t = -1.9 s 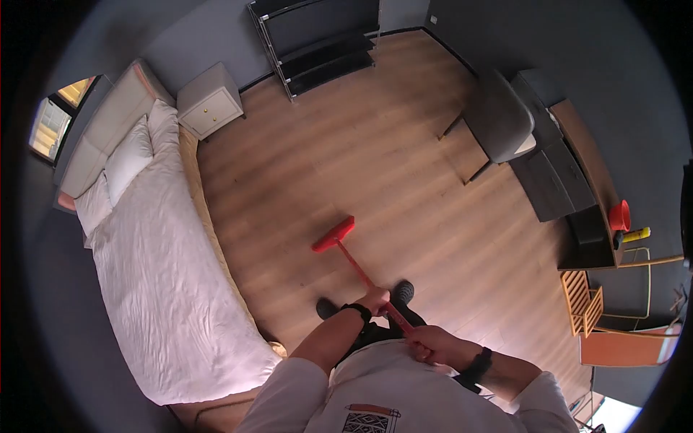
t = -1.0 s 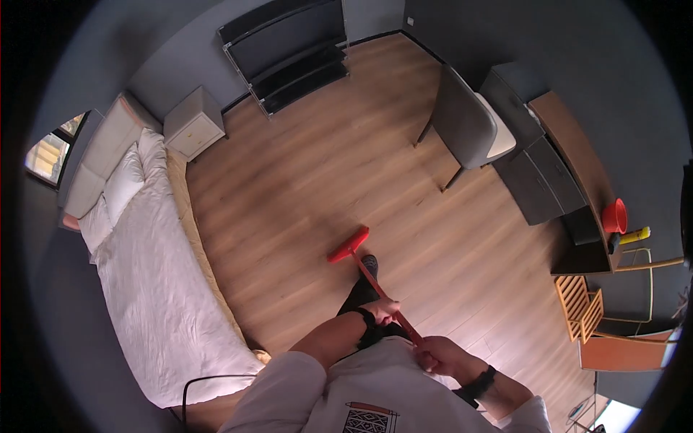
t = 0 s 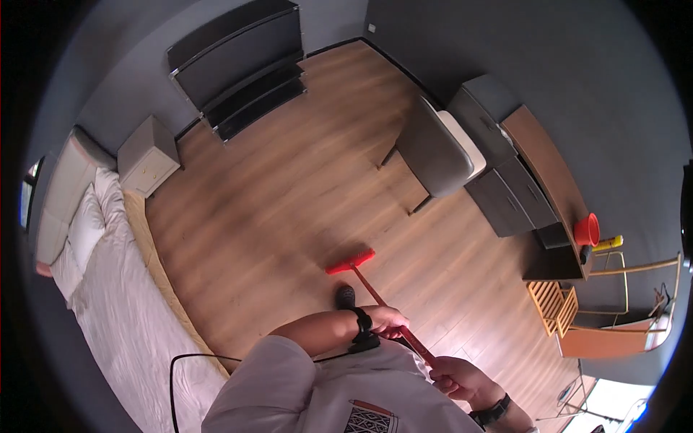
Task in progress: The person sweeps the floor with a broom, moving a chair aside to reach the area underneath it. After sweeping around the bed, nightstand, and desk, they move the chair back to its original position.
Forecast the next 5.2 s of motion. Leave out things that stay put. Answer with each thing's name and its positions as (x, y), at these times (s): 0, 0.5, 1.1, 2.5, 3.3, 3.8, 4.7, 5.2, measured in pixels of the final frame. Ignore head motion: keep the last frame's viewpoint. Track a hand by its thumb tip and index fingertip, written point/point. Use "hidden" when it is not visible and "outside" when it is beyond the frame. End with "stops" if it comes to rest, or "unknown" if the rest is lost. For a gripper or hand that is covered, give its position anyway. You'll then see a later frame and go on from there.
red broom: (375, 294) (388, 265) (444, 243) (529, 219) (537, 195) (531, 189) (561, 207) (547, 216)
left hand: (408, 329)/(403, 333) (411, 298)/(406, 306) (458, 274)/(456, 280) (528, 252)/(528, 255) (539, 230)/(538, 228) (528, 217)/(529, 218) (566, 226)/(566, 228) (561, 244)/(560, 245)
right hand: (434, 372)/(435, 366) (437, 337)/(438, 333) (500, 303)/(501, 299) (574, 264)/(574, 260) (575, 220)/(575, 220) (565, 221)/(563, 220) (569, 227)/(569, 237) (533, 228)/(535, 234)

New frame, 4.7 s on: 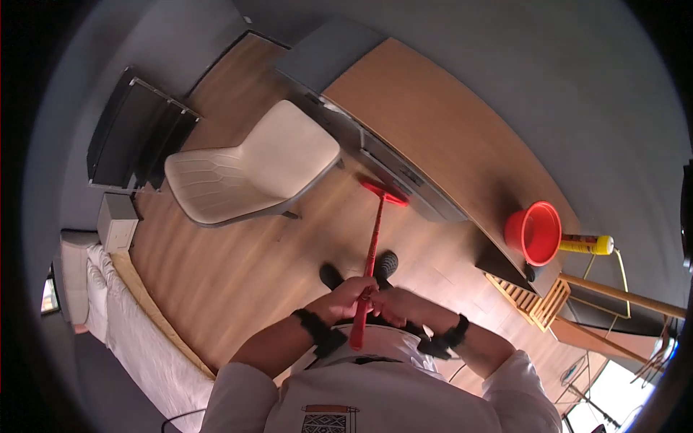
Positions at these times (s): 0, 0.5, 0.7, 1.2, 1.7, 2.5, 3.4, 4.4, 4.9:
red broom: (372, 247) (341, 264) (341, 268) (304, 296) (321, 292) (311, 308) (363, 314) (362, 317) (332, 322)
left hand: (378, 286)/(376, 292) (333, 329)/(325, 332) (317, 336)/(310, 335) (281, 356)/(275, 357) (290, 348)/(286, 351) (285, 366)/(282, 365) (330, 372)/(332, 365) (332, 385)/(330, 382) (311, 401)/(310, 389)
right hand: (374, 295)/(379, 310) (332, 278)/(337, 285) (330, 282)/(332, 287) (311, 308)/(313, 310) (326, 294)/(328, 298) (316, 309)/(318, 311) (349, 313)/(352, 315) (347, 324)/(348, 325) (324, 329)/(327, 331)

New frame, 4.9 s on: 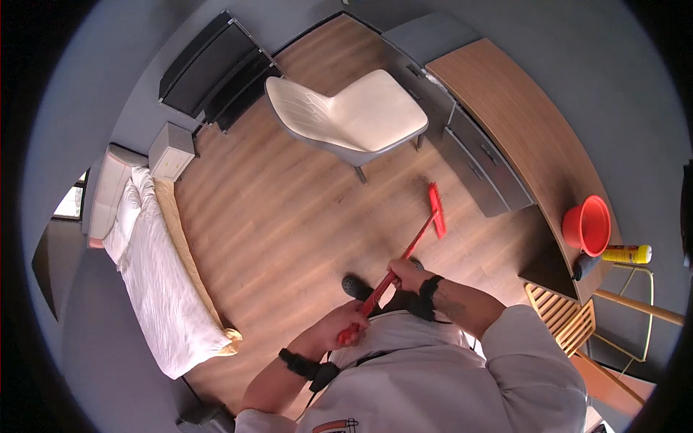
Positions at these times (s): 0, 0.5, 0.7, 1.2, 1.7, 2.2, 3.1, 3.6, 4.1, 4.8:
red broom: (409, 250) (341, 262) (315, 266) (301, 258) (314, 282) (316, 297) (316, 305) (274, 284) (245, 270) (220, 286)
left hand: (369, 326)/(369, 314) (292, 326)/(295, 319) (268, 324)/(275, 316) (258, 315)/(263, 310) (255, 323)/(262, 319) (257, 356)/(264, 349) (274, 370)/(278, 362) (244, 328)/(246, 327) (210, 319)/(213, 316) (196, 333)/(194, 332)
right hand: (388, 269)/(391, 271) (334, 279)/(335, 281) (312, 273)/(313, 276) (300, 271)/(304, 273) (310, 289)/(313, 292) (301, 313)/(302, 315) (307, 318)/(310, 321) (281, 288)/(283, 292) (256, 280)/(259, 286) (234, 299)/(237, 303)

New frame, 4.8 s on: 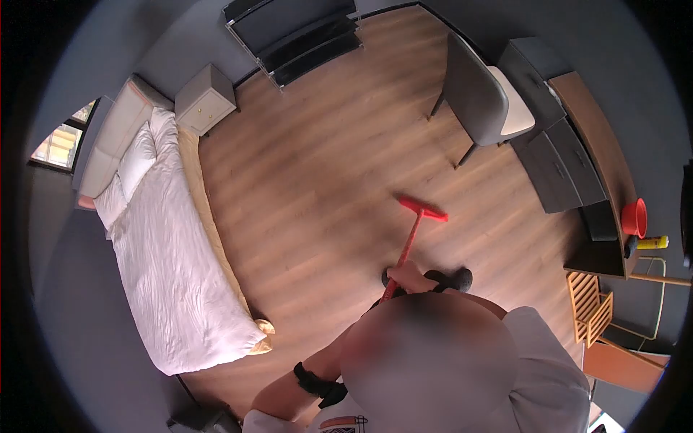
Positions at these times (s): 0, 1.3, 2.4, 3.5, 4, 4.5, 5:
red broom: (406, 249) (383, 277) (411, 328) (346, 346) (319, 322) (298, 358) (282, 335)
left hand: (388, 331)/(381, 329) (392, 352)/(383, 357) (418, 395)/(414, 401) (343, 413)/(337, 416) (322, 383)/(317, 385) (296, 420)/(291, 420) (287, 392)/(284, 393)
right hand: (391, 272)/(395, 279) (377, 297)/(379, 299) (397, 338)/(397, 342) (340, 362)/(346, 367) (319, 329)/(324, 333) (302, 371)/(308, 375) (291, 347)/(295, 350)

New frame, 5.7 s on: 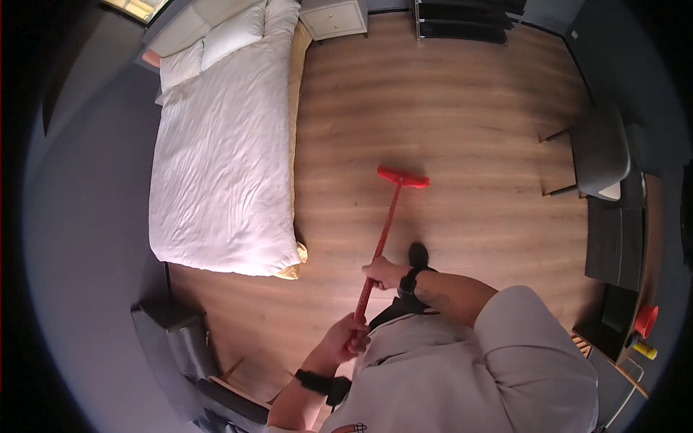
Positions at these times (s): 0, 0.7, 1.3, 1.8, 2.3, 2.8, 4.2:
red broom: (382, 240) (361, 239) (320, 264) (271, 270) (262, 294) (261, 255) (230, 260)
left hand: (365, 325)/(360, 322) (336, 328)/(328, 326) (295, 337)/(288, 339) (254, 330)/(251, 331) (239, 350)/(236, 350) (248, 311)/(246, 312) (200, 304)/(196, 305)
right hand: (363, 270)/(369, 275) (339, 285)/(343, 290) (317, 297)/(317, 301) (275, 286)/(278, 290) (266, 313)/(270, 320) (266, 268)/(268, 276) (236, 289)/(239, 293)

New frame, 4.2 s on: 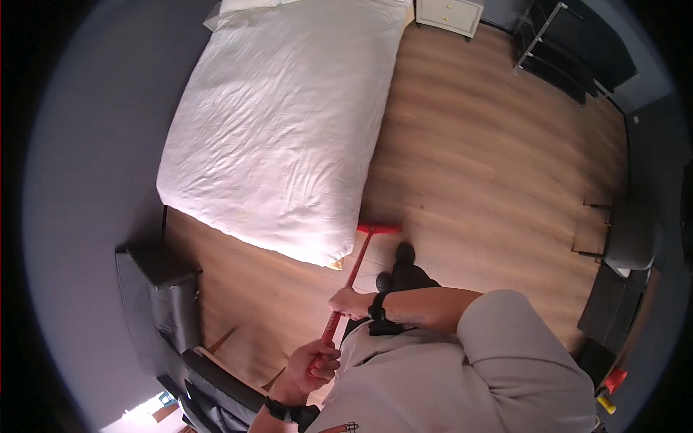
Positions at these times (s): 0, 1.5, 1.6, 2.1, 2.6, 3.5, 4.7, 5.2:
red broom: (353, 275) (365, 334) (371, 337) (419, 352) (430, 354) (452, 362) (447, 381) (456, 378)
left hand: (330, 348)/(323, 350) (372, 344)/(370, 332) (384, 347)/(383, 335) (422, 354)/(421, 348) (437, 352)/(435, 350) (444, 362)/(445, 361) (439, 384)/(439, 381) (445, 384)/(449, 382)
right hand: (330, 302)/(338, 310) (372, 373)/(376, 369) (383, 372)/(383, 375) (429, 403)/(430, 403) (454, 398)/(456, 398) (474, 407)/(474, 404) outside outside/(462, 432)

